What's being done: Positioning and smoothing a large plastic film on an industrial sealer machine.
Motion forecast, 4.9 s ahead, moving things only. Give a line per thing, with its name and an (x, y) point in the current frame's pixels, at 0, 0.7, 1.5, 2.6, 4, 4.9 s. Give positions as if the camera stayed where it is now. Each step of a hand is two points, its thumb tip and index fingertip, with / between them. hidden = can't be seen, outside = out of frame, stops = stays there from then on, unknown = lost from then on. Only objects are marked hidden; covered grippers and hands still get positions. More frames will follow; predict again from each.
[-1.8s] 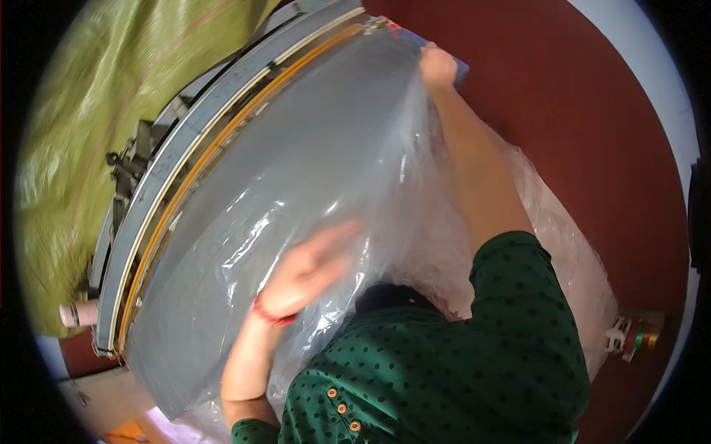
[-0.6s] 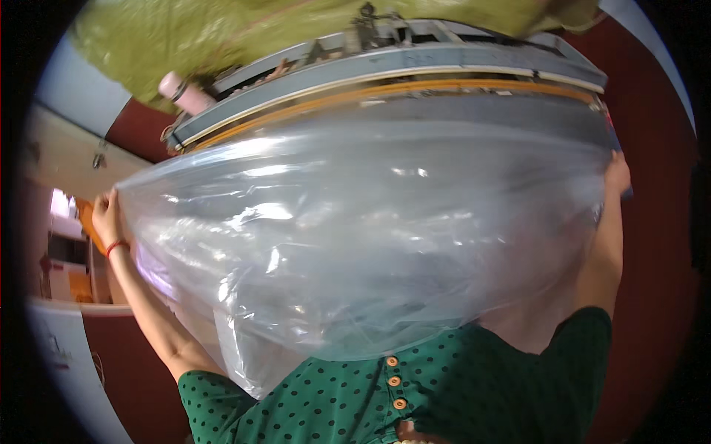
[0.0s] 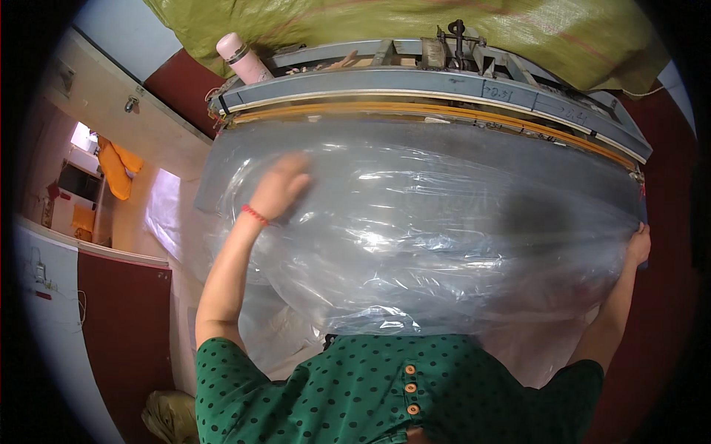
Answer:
large clear plastic film: (411, 239) (432, 231) (454, 200) (432, 236) (433, 229) (443, 246)
left hand: (305, 179)/(305, 161) (319, 126)/(316, 128) (270, 110)/(272, 114) (266, 231)/(267, 215) (316, 160)/(308, 145) (348, 135)/(342, 123)
right hand: (643, 222)/(644, 227) (673, 241)/(671, 236) (633, 169)/(635, 173) (621, 214)/(623, 220) (629, 231)/(630, 238) (635, 282)/(632, 289)

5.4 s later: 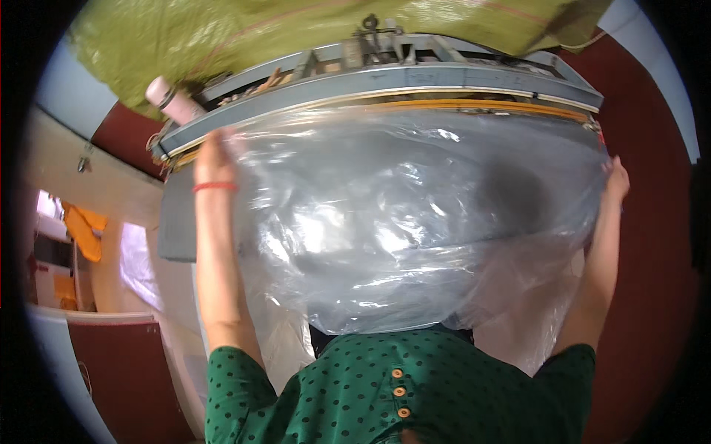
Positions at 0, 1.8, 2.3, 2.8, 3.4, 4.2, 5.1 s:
large clear plastic film: (405, 216) (345, 263) (386, 251) (338, 250) (324, 236) (413, 239) (414, 234)
left hand: (218, 135)/(227, 136) (283, 226)/(275, 225) (317, 318)/(323, 307) (108, 256)/(107, 255) (111, 223)/(108, 220) (196, 217)/(212, 219) (456, 279)/(467, 258)
right hand: (609, 154)/(606, 160) (388, 152)/(381, 119) (457, 59)/(446, 60) (596, 135)/(593, 135) (608, 164)/(607, 168) (606, 168)/(606, 174) (602, 168)/(602, 173)

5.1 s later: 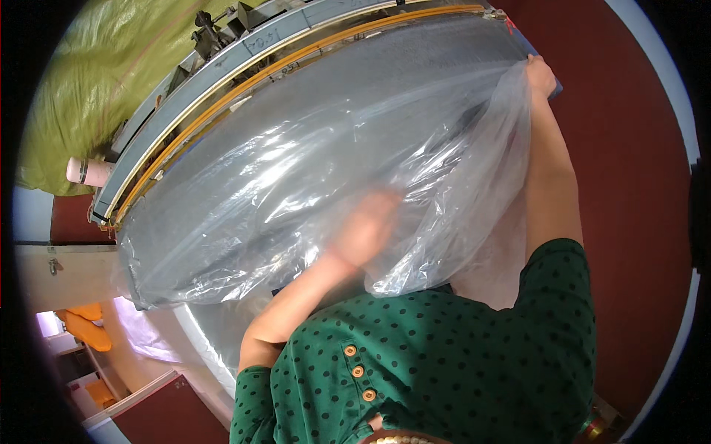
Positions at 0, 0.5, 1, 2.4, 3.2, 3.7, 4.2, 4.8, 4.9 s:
large clear plastic film: (339, 189) (335, 189) (309, 196) (305, 215) (313, 166) (307, 151) (275, 170) (240, 230) (240, 216)
left hand: (394, 220)/(397, 194) (378, 216)/(377, 207) (227, 289)/(227, 271) (202, 238)/(183, 214) (127, 212)/(131, 213) (128, 205)/(133, 211) (127, 215)/(129, 212) (124, 275)/(118, 266) (119, 248)/(109, 243)
right hand: (532, 56)/(535, 63) (531, 55)/(535, 62) (529, 53)/(533, 57) (552, 60)/(551, 64) (521, 24)/(523, 29) (475, 11)/(480, 16) outside (348, 79)/(355, 80) (410, 84)/(417, 84)

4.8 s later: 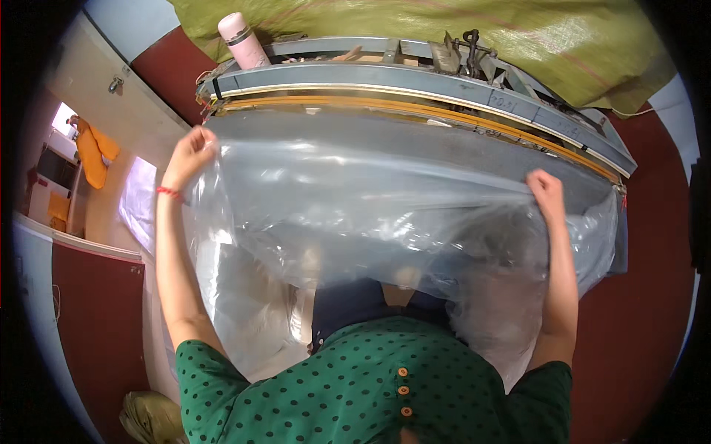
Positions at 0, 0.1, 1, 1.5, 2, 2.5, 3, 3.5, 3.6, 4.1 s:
large clear plastic film: (383, 222) (399, 214) (421, 239) (417, 238) (410, 237) (412, 238) (406, 235) (406, 230) (407, 228) (417, 222)
left hand: (215, 157)/(216, 144) (238, 132)/(235, 119) (302, 139)/(302, 136) (290, 156)/(288, 155) (275, 151)/(271, 150) (301, 146)/(298, 146) (295, 198)/(289, 184) (286, 179)/(281, 167) (285, 176)/(281, 169) (310, 122)/(301, 122)
right hand: (522, 176)/(524, 180) (553, 211)/(556, 213) (599, 260)/(600, 266) (599, 247)/(599, 255) stops

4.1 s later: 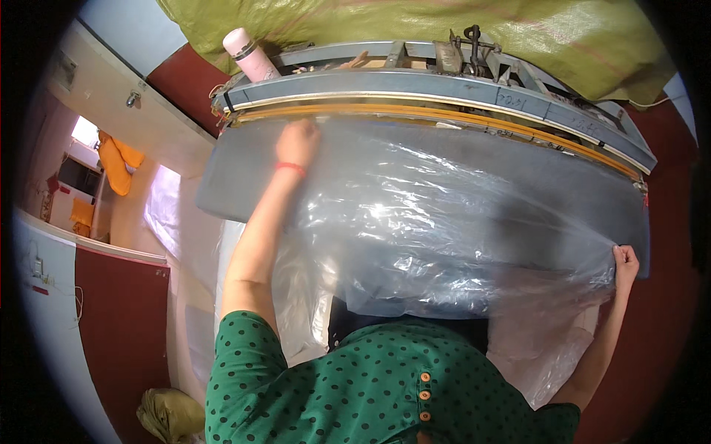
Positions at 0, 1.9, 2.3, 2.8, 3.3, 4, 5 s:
large clear plastic film: (428, 228) (510, 249) (491, 285) (497, 310) (519, 404) hidden hidden
large clear plastic film: hidden hidden hidden hidden hidden (281, 295) (296, 296)
left hand: (317, 131)/(309, 131) (253, 204)/(251, 195) (344, 257)/(345, 240) (439, 266)/(446, 251) (389, 242)/(393, 241) (245, 247)/(242, 242) (381, 320)/(380, 319)
right hand: (618, 247)/(619, 255) (568, 325)/(580, 321) (508, 322)/(519, 329) (525, 378)/(526, 387) unknown

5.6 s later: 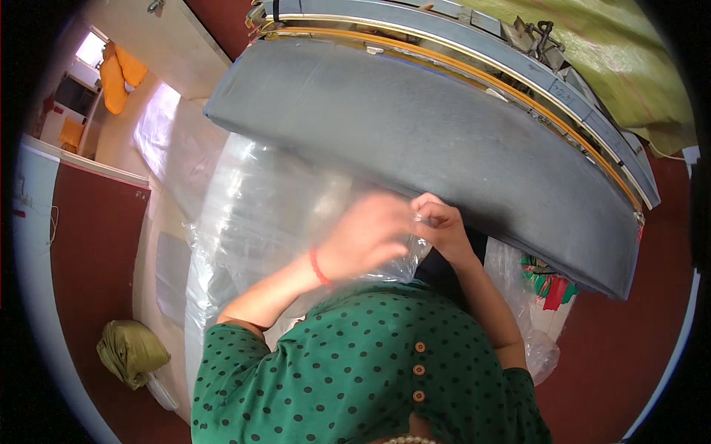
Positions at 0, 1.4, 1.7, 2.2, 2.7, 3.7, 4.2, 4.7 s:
large clear plastic film: (294, 228) (398, 180) (423, 182) (438, 187) (390, 147) (390, 147) hidden hidden
large clear plastic film: hidden hidden hidden hidden (245, 273) (248, 237) (515, 183) (515, 216)
left hand: (408, 256)/(411, 235) (273, 69)/(261, 59) (277, 62)/(265, 52) (230, 61)/(222, 53) (197, 284)/(188, 285) (302, 108)/(302, 109) (336, 10)/(338, 20) (376, 72)/(375, 66)
right hand: (412, 229)/(419, 226) (605, 239)/(605, 246) (653, 218)/(660, 213) (600, 224)/(620, 213) (594, 140)/(599, 129) (340, 172)/(335, 112) (632, 270)/(635, 266) (614, 260)/(615, 261)

